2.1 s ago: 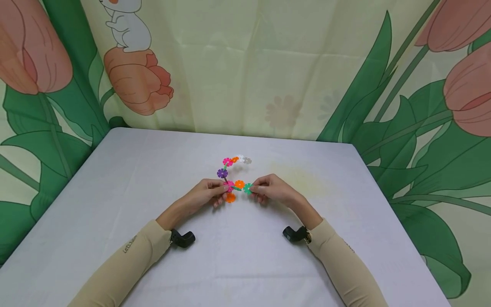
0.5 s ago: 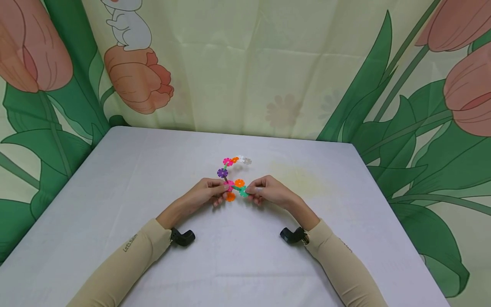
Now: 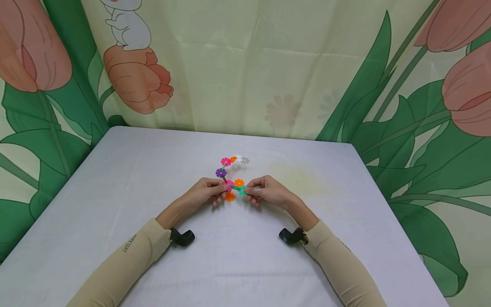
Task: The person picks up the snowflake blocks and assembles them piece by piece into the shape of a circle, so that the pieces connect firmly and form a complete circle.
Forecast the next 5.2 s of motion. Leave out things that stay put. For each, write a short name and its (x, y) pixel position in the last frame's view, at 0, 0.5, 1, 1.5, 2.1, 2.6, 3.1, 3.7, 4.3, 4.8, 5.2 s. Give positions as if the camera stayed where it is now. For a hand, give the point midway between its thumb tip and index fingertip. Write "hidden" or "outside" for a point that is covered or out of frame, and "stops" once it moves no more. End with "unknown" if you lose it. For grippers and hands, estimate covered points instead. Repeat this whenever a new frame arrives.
multicolored snowflake block chain: (221, 172) (222, 173) (224, 166) (223, 164) (219, 158) stops
teal snowflake block: (242, 192) (241, 192) (238, 185) (235, 188) (229, 182) stops
right hand: (247, 195) (246, 195) (242, 190) (239, 195) (244, 188) (241, 184) (247, 188) (251, 192) (249, 190) (245, 188) (243, 188)

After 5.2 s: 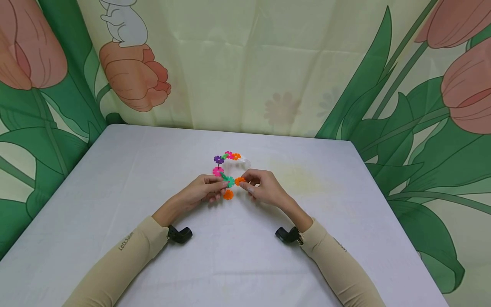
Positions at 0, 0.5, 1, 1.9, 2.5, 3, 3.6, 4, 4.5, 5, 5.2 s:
multicolored snowflake block chain: (219, 159) (219, 160) (219, 160) (218, 161) (218, 161) (219, 162) (225, 160) (227, 156) stops
teal snowflake block: (229, 182) (230, 182) (230, 182) (228, 184) (227, 184) (228, 185) (227, 179) (224, 175) stops
orange snowflake block: (239, 181) (239, 181) (238, 182) (237, 184) (237, 185) (237, 186) (235, 182) (231, 181) stops
left hand: (230, 188) (230, 188) (229, 188) (228, 191) (227, 191) (228, 191) (230, 189) (227, 184) (224, 179) stops
right hand: (241, 186) (241, 187) (241, 187) (239, 188) (238, 189) (238, 189) (237, 187) (235, 188) (236, 190) (229, 185) (232, 185)

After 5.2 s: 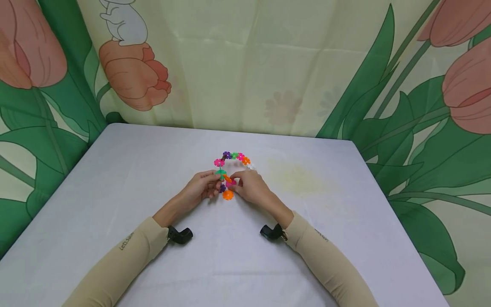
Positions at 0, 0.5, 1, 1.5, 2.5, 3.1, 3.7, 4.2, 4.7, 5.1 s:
pink snowflake block: (229, 183) (236, 185) (238, 188) (239, 185) (236, 186) stops
right hand: (231, 185) (239, 186) (242, 189) (243, 186) (240, 186) stops

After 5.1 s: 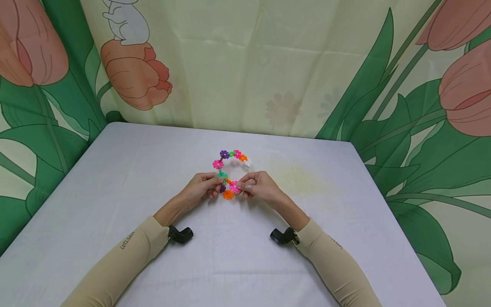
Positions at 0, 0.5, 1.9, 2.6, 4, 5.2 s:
teal snowflake block: (222, 175) (222, 173) (216, 166) stops
orange snowflake block: (229, 181) (228, 179) (221, 172) stops
pink snowflake block: (235, 187) (234, 185) (225, 178) stops
orange snowflake block: (228, 194) (228, 194) (228, 194) (228, 194) (236, 187) (235, 182)
right hand: (239, 187) (239, 185) (236, 188) (229, 197) (241, 189) (239, 185)

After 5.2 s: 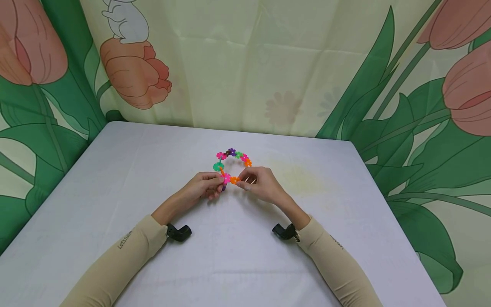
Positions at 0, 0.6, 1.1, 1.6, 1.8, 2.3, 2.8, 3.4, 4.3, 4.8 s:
multicolored snowflake block chain: (232, 152) (232, 152) (231, 153) (231, 153) (230, 153) (230, 152) (229, 149) (224, 145) (226, 146) (229, 148)
teal snowflake block: (219, 166) (218, 167) (218, 168) (218, 169) (217, 169) (217, 168) (215, 162) (211, 160) (213, 161) (215, 163)
orange snowflake block: (235, 181) (234, 182) (234, 182) (234, 183) (233, 184) (233, 183) (230, 177) (228, 174) (228, 174) (230, 177)
purple snowflake block: (223, 188) (223, 188) (223, 188) (223, 188) (223, 188) (223, 188) (223, 188) (220, 187) (233, 192) (237, 192)
left hand: (226, 184) (227, 184) (227, 185) (226, 187) (226, 188) (226, 187) (222, 181) (220, 176) (222, 177) (224, 180)
right hand: (239, 185) (238, 187) (238, 186) (237, 188) (237, 188) (236, 188) (234, 185) (222, 188) (235, 193) (240, 193)

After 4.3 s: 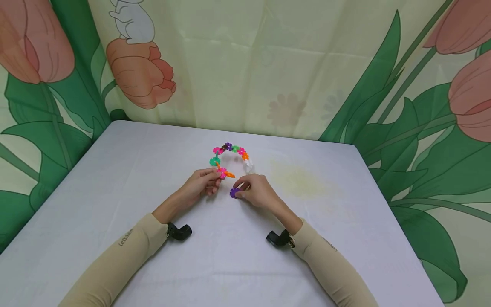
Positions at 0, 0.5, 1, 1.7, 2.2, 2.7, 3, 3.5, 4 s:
purple snowflake block: (235, 193) (238, 193) (242, 186) (242, 183) (240, 183) (239, 184) stops
right hand: (236, 193) (242, 194) (246, 187) (246, 182) (244, 183) (243, 189) stops

